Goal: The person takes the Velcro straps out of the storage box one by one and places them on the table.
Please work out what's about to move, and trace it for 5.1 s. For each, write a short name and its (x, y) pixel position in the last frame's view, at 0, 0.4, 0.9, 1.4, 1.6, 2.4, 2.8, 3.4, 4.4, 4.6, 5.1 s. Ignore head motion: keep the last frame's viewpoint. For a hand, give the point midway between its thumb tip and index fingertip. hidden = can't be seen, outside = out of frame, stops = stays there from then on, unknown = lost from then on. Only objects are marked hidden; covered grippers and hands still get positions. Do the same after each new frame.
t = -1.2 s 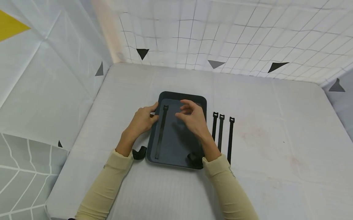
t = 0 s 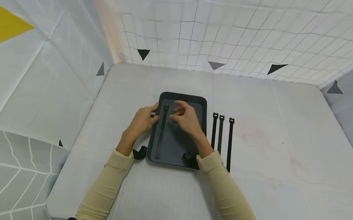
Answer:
black Velcro strap: (162, 133) (162, 133) (162, 133) (161, 132) (161, 132) (163, 127) (165, 126) (169, 122) (178, 123) (180, 122) (183, 123)
right hand: (175, 108) (171, 109) (170, 108) (167, 112) (167, 113) (170, 105) (173, 104) (177, 101) (183, 104) (186, 103) (188, 104)

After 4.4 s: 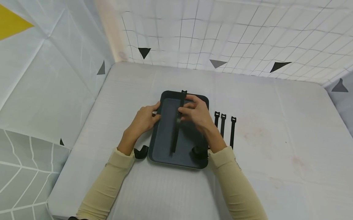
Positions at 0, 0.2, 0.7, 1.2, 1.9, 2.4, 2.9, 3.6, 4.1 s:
black Velcro strap: (179, 122) (181, 121) (184, 123) (186, 125) (191, 124) (196, 125) (200, 125) (204, 128) (208, 131)
right hand: (184, 103) (187, 102) (189, 103) (192, 105) (197, 104) (201, 104) (205, 105) (209, 108) (214, 111)

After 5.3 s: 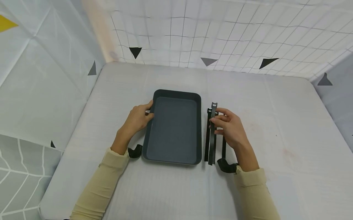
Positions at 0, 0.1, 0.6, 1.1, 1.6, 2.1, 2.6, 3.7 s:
black Velcro strap: (212, 133) (213, 135) (220, 137) (226, 139) (229, 140) (233, 141) stops
right hand: (217, 114) (217, 115) (224, 117) (230, 120) (235, 121) (239, 124) stops

